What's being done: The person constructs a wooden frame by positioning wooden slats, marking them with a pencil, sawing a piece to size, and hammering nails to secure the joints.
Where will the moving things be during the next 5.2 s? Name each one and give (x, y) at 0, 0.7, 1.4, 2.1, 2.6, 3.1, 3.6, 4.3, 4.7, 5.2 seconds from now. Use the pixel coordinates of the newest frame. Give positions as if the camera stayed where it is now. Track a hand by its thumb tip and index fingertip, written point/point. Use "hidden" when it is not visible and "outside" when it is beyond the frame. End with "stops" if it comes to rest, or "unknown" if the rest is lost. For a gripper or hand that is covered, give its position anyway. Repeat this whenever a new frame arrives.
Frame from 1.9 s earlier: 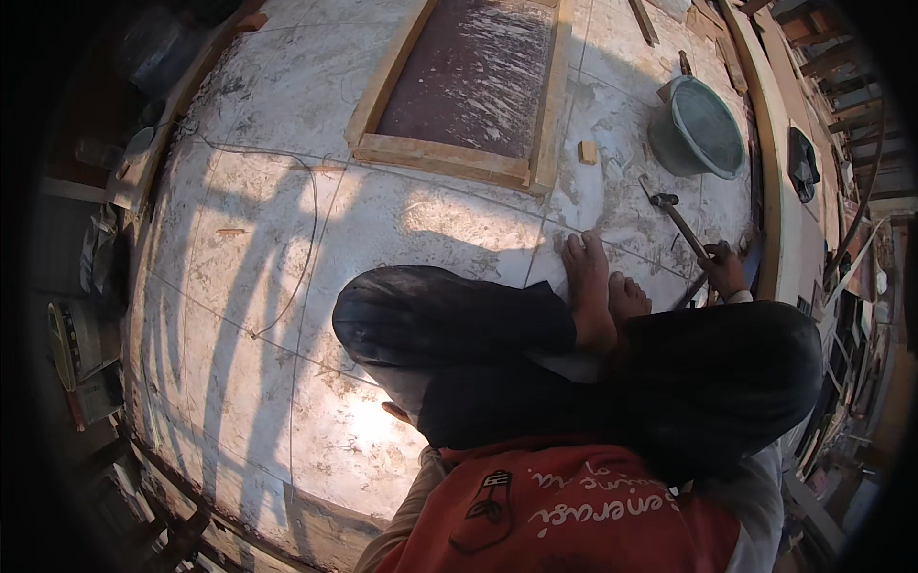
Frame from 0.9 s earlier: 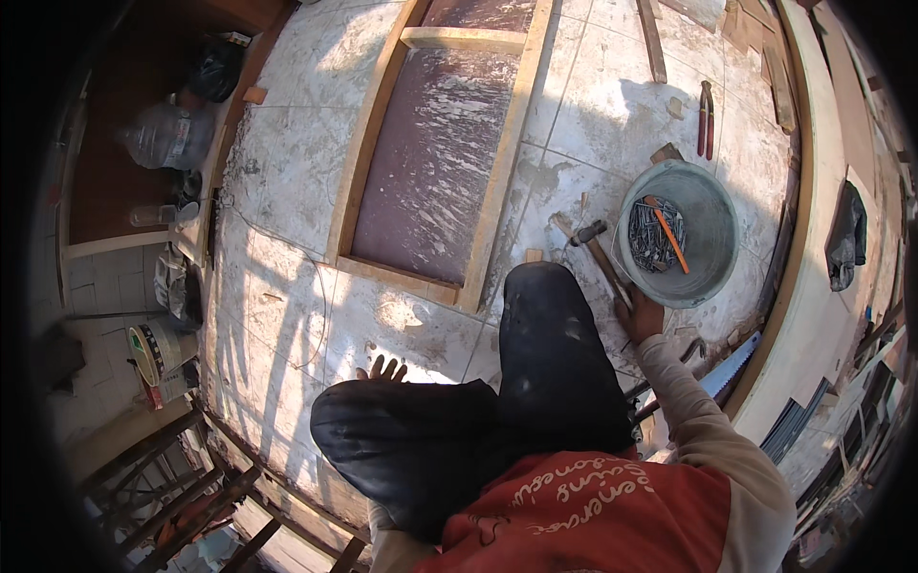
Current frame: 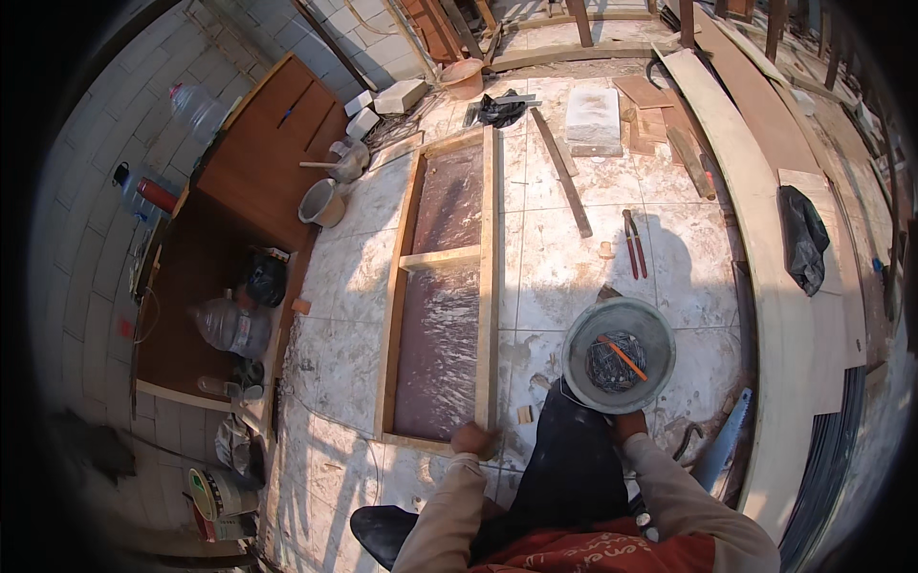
wooden frame with plywood panel: (442, 279) (455, 286) (438, 318) (439, 320) (452, 284) stops
left hand: (502, 432)/(477, 432) (464, 404)/(471, 395) (423, 394)/(442, 380) (430, 391)/(450, 379) (474, 365)/(485, 355) (456, 364)/(469, 352) (454, 368)/(464, 354) (452, 367)/(462, 355) (448, 370)/(452, 356) (451, 364)/(454, 344)
right hand: (605, 421)/(607, 402) (615, 418)/(615, 400) (595, 420)/(610, 403) (620, 421)/(625, 411) (609, 374)/(610, 367) (605, 335)/(604, 325) (617, 364)/(623, 358) (602, 337)/(605, 331) (619, 337)/(623, 333) (603, 334)/(609, 331)

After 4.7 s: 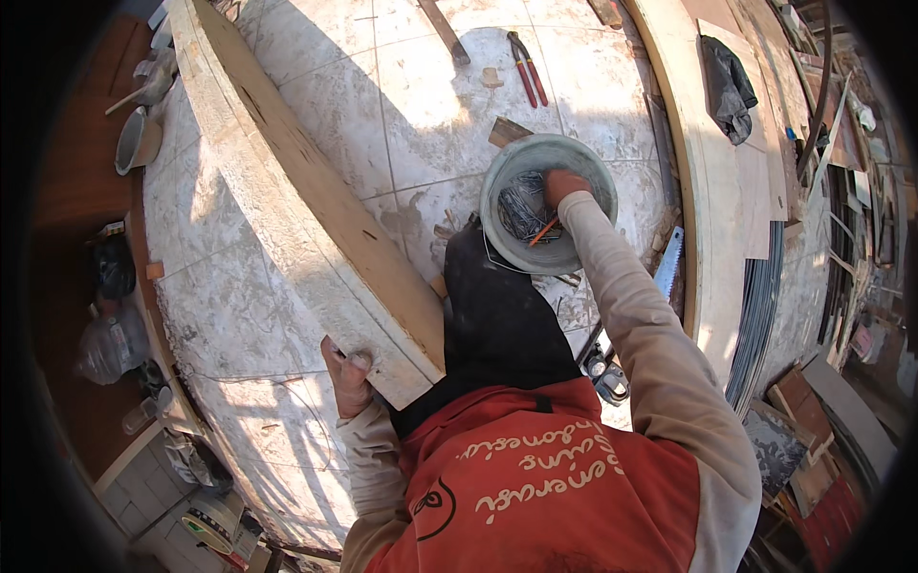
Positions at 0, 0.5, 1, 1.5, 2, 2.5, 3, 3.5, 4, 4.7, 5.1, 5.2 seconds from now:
wooden frame with plywood panel: (298, 212) (297, 212) (262, 308) (268, 417) (311, 395) (319, 416) (322, 464) (328, 465) (322, 464) (311, 456) (304, 448) (305, 432)
ball-peen hammer with wooden handle: (546, 297) (546, 297) (546, 297) (546, 297) (546, 297) (531, 293) (509, 395) (523, 521) outside (466, 500) (490, 522) (479, 526)
steel nail: hidden hidden (489, 341) (435, 387) (383, 428) (385, 440) (394, 454) (402, 452) (406, 452) (403, 447) (413, 457) (413, 457)
left hand: (356, 354)/(346, 314) (359, 355)/(342, 301) (378, 410)/(394, 398) (407, 467)/(408, 447) (399, 456)/(406, 450) (373, 482)/(369, 471) (394, 493)/(395, 479) (402, 491)/(403, 477) (406, 488)/(402, 478) (405, 486)/(401, 476) (357, 479)/(354, 450) (378, 462)/(382, 433)
right hand: (546, 194)/(547, 187) (525, 194)/(529, 188) (491, 350)/(489, 348) (419, 467)/(412, 453) (498, 429)/(494, 425) (554, 333)/(555, 308) (542, 437)/(535, 421) (545, 552)/(538, 530) outside/(563, 565) (530, 535)/(542, 518) (527, 556)/(529, 530) (525, 559)/(527, 534)

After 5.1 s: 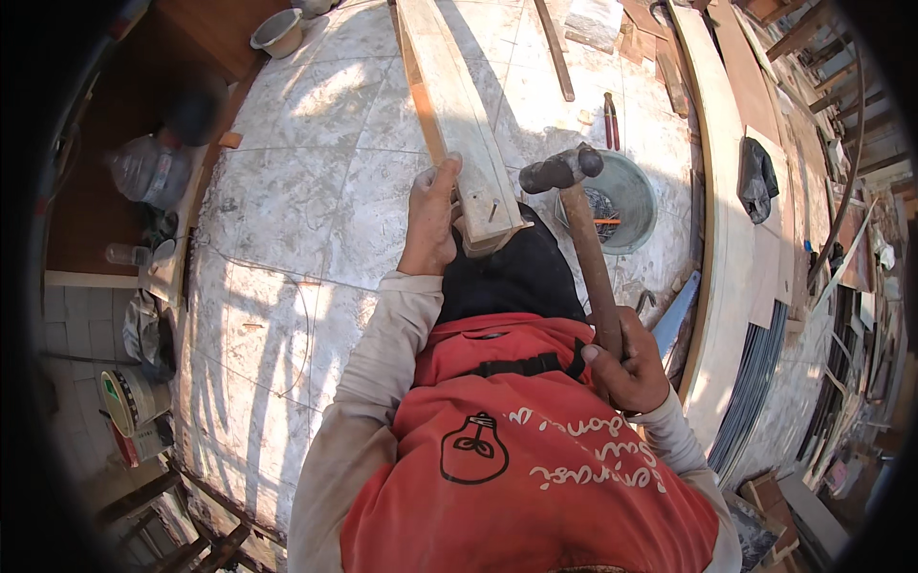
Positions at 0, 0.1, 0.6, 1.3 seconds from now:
wooden frame with plywood panel: (449, 103) (448, 107) (425, 119) (431, 118)
ball-peen hammer with wooden handle: (581, 229) (567, 235) (676, 198) hidden
left hand: (459, 161)/(458, 160) (483, 165)/(485, 169) (467, 184)/(475, 174) (473, 184)/(481, 175)
right hand: (588, 352)/(592, 319) (584, 360)/(589, 324) (633, 386)/(639, 338) (786, 504)/(816, 442)

